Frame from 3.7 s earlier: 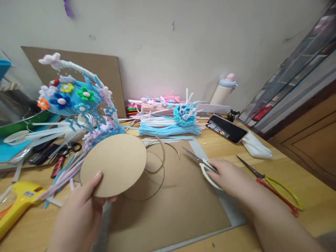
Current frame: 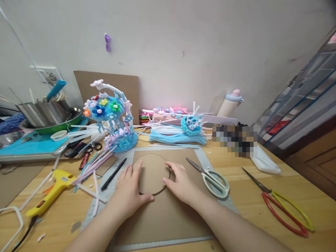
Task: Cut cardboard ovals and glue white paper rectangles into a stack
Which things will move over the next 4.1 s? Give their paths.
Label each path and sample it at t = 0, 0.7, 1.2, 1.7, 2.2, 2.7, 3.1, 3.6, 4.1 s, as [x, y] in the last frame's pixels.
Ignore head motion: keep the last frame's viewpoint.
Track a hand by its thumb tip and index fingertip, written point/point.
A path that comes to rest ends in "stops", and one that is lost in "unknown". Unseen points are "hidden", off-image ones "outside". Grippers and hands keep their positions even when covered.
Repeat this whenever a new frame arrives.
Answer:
brown cardboard oval: [154, 174] [172, 145] [159, 156] [160, 159] [160, 161] [160, 162] [158, 170] [176, 163] [195, 174]
brown cardboard oval: [153, 176] [172, 147] [159, 159] [160, 161] [160, 162] [159, 163] [157, 171] [153, 176] [150, 184]
left hand: [150, 196]/[141, 163] outside/[201, 250] [147, 176]/[139, 154] [141, 171]/[144, 157] [140, 171]/[147, 163] [140, 173]/[145, 174] [146, 175]/[144, 182] [144, 169]/[137, 186] [139, 174]/[135, 172]
right hand: [165, 179]/[165, 164] [183, 151]/[181, 148] [177, 160]/[174, 153] [175, 160]/[172, 154] [176, 161]/[172, 156] [176, 164]/[174, 158] [174, 166]/[172, 158] [186, 153]/[183, 150] [198, 159]/[197, 152]

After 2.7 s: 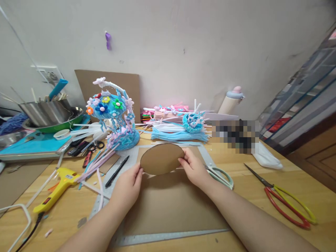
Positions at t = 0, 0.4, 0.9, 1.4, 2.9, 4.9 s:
brown cardboard oval: [162, 159] [161, 167] [178, 160] [197, 170] [187, 175] [187, 175]
brown cardboard oval: [162, 160] [160, 169] [156, 175] [153, 181] [154, 168] [154, 168]
long white paper strip: [218, 117] [218, 117] [218, 117] [218, 117] [221, 115] [220, 212]
left hand: [144, 170]/[148, 171] [150, 171]/[148, 178] [147, 166]/[141, 182] [142, 170]/[138, 169] [161, 194]/[168, 186] [144, 173]/[144, 162]
right hand: [178, 160]/[176, 154] [176, 162]/[175, 155] [188, 149]/[185, 147] [200, 155]/[199, 148] [202, 114]/[203, 112] [289, 224]/[270, 213]

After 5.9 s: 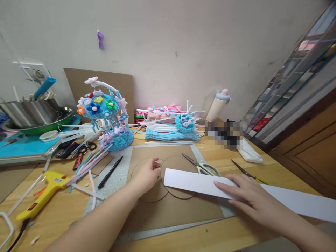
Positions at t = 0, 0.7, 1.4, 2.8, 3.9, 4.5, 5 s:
brown cardboard oval: [181, 168] [173, 186] [157, 202] [152, 201] [145, 206] [142, 207] [141, 197]
scissors with pale green handles: [202, 167] [202, 167] [202, 167] [202, 167] [202, 167] [201, 167] [210, 181]
long white paper strip: [247, 193] [236, 198] [213, 192] [213, 194] [211, 190] [231, 190] [223, 165]
left hand: [164, 165]/[162, 161] [158, 171]/[158, 175] [143, 178]/[148, 177] [144, 181]/[143, 177] [143, 185]/[145, 180] [138, 183]/[143, 177] [136, 179]/[141, 174]
right hand: [229, 200]/[215, 186] [219, 205]/[204, 192] [207, 203]/[195, 189] [190, 187]/[185, 177] unknown

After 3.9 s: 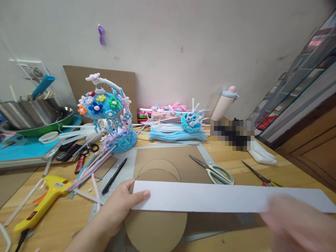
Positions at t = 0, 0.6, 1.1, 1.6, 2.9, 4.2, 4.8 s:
brown cardboard oval: [156, 217] [152, 217] [151, 205] [150, 199] [159, 214] [156, 204] [154, 199]
scissors with pale green handles: [212, 171] [211, 169] [221, 184] [226, 216] [205, 231] [226, 231] [246, 200]
long white paper strip: [231, 198] [255, 199] [244, 170] [224, 153] [226, 179] [210, 172] [208, 157]
left hand: [152, 192]/[153, 185] [147, 190]/[150, 182] [144, 185]/[148, 178] [142, 182]/[145, 174] [152, 193]/[153, 182] [148, 186]/[149, 178] [145, 182]/[148, 176]

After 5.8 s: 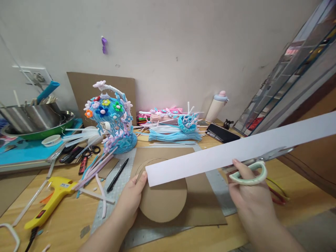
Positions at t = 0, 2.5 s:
long white paper strip: [242, 150] [231, 195]
left hand: [151, 172]/[154, 172] [182, 213]/[179, 202]

